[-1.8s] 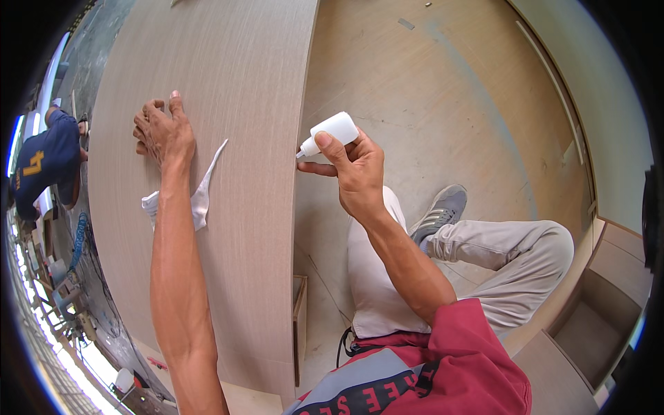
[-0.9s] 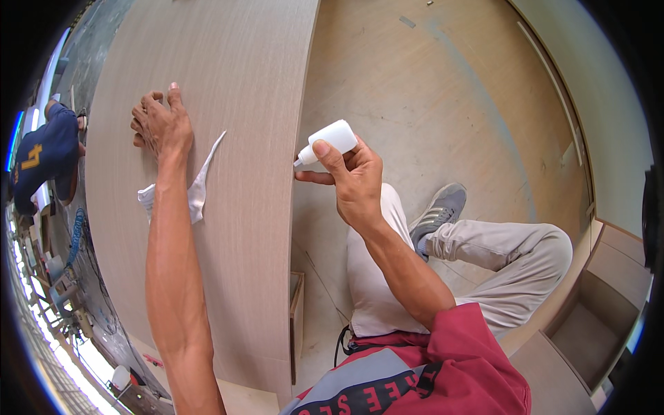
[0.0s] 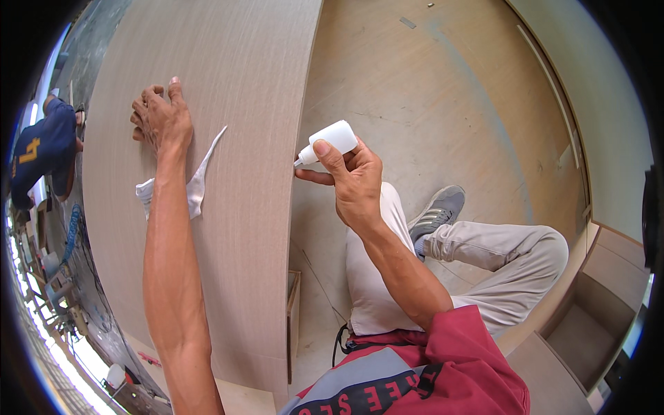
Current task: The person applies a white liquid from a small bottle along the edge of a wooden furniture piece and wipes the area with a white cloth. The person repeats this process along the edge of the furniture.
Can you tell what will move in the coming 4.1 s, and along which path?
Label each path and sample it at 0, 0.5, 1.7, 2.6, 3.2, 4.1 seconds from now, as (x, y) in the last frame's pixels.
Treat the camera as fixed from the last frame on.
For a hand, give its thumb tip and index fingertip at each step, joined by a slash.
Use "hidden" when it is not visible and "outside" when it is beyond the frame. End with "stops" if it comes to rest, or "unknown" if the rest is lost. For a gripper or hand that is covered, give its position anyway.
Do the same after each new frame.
small white glue bottle: (329, 142) (328, 147) (326, 156) (325, 167) (323, 172) (433, 151)
left hand: (176, 83)/(159, 91) (177, 84)/(159, 92) (177, 83)/(158, 92) (176, 82)/(157, 91) (175, 83)/(157, 91) (162, 84)/(149, 92)
right hand: (321, 142)/(316, 141) (320, 148)/(315, 146) (318, 156)/(314, 154) (317, 165)/(312, 165) (313, 174)/(310, 171) (447, 147)/(426, 144)

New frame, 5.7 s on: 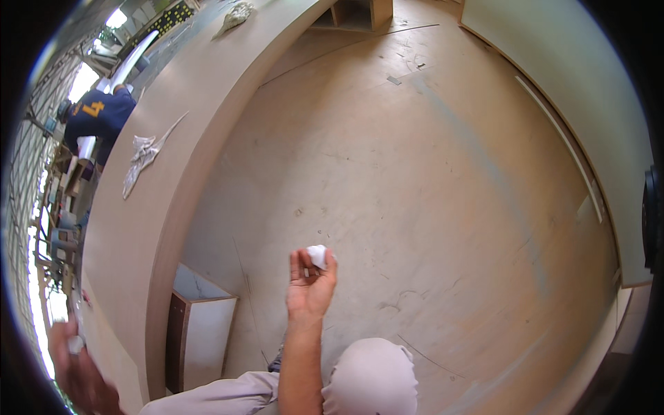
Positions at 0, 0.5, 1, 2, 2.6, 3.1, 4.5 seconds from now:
small white glue bottle: (317, 256) (314, 248) (295, 244) (249, 119) (255, 127) (251, 129) (244, 128)
right hand: (332, 250)/(318, 251) (327, 242)/(313, 243) (305, 236)/(293, 237) (248, 105)/(251, 114) (245, 120)/(252, 127) (240, 124)/(248, 128) (231, 125)/(244, 127)

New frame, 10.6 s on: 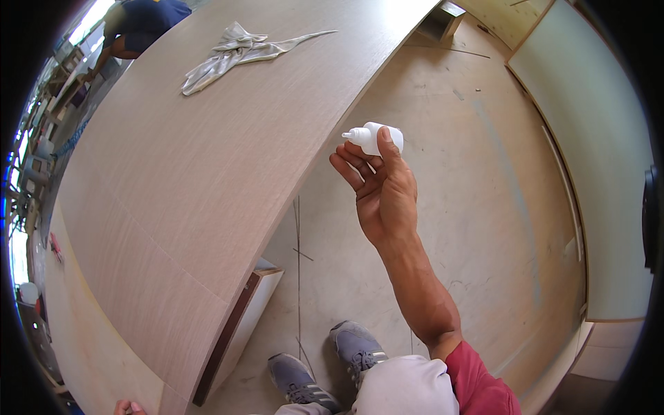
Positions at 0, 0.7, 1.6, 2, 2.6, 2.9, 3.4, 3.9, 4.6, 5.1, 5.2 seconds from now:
small white glue bottle: (377, 138) (374, 131) (376, 132) (378, 130) (376, 134) (376, 135) (376, 135) (373, 140) (366, 150) (362, 157) (362, 159)
right hand: (388, 132)/(365, 135) (383, 122)/(361, 126) (379, 124)/(362, 129) (380, 123)/(363, 127) (378, 127)/(361, 131) (378, 127)/(362, 130) (377, 127)/(360, 131) (374, 132)/(358, 135) (366, 143)/(351, 144) (363, 151)/(347, 153) (362, 153)/(347, 155)

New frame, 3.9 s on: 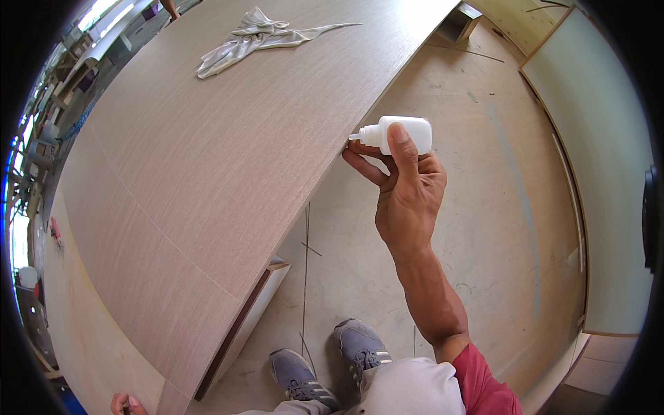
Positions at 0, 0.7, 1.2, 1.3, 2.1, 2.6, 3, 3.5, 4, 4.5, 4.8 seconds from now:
small white glue bottle: (397, 136) (391, 146) (386, 153) (386, 155) (379, 167) (374, 175) (368, 184) (359, 197) (350, 214) (345, 230) (337, 242)
right hand: (400, 128)/(381, 130) (393, 139)/(374, 139) (389, 147)/(370, 148) (388, 149)/(370, 150) (382, 165)/(363, 160) (377, 172)/(360, 168) (371, 183)/(354, 174) (360, 197)/(348, 184) (345, 218)/(342, 199) (336, 238)/(333, 217) (329, 248)/(328, 227)

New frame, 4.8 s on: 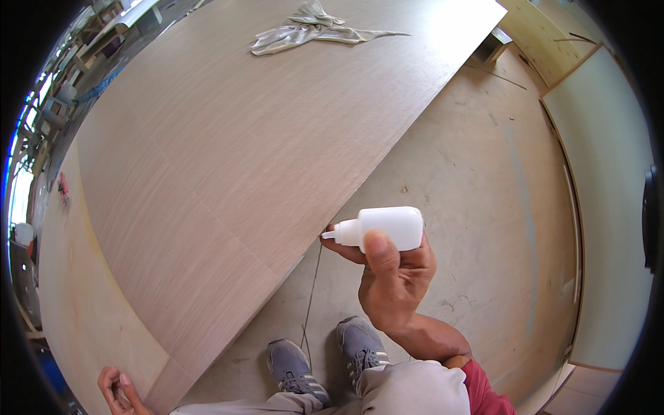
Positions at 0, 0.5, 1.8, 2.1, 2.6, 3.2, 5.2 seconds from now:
small white glue bottle: (380, 229) (464, 225) (417, 240) (420, 240) (440, 236) (438, 236) (430, 272)
left hand: (120, 376)/(114, 370) (119, 377)/(111, 370) (334, 189)/(355, 114) (408, 111)/(422, 59) (549, 33)/(530, 66) outside/(535, 107) (267, 55)/(243, 91)
right hand: (374, 234)/(371, 215) (486, 222)/(452, 215) (432, 233)/(413, 237) (434, 231)/(417, 238) (451, 230)/(440, 234) (448, 230)/(439, 234) (446, 269)/(428, 260)

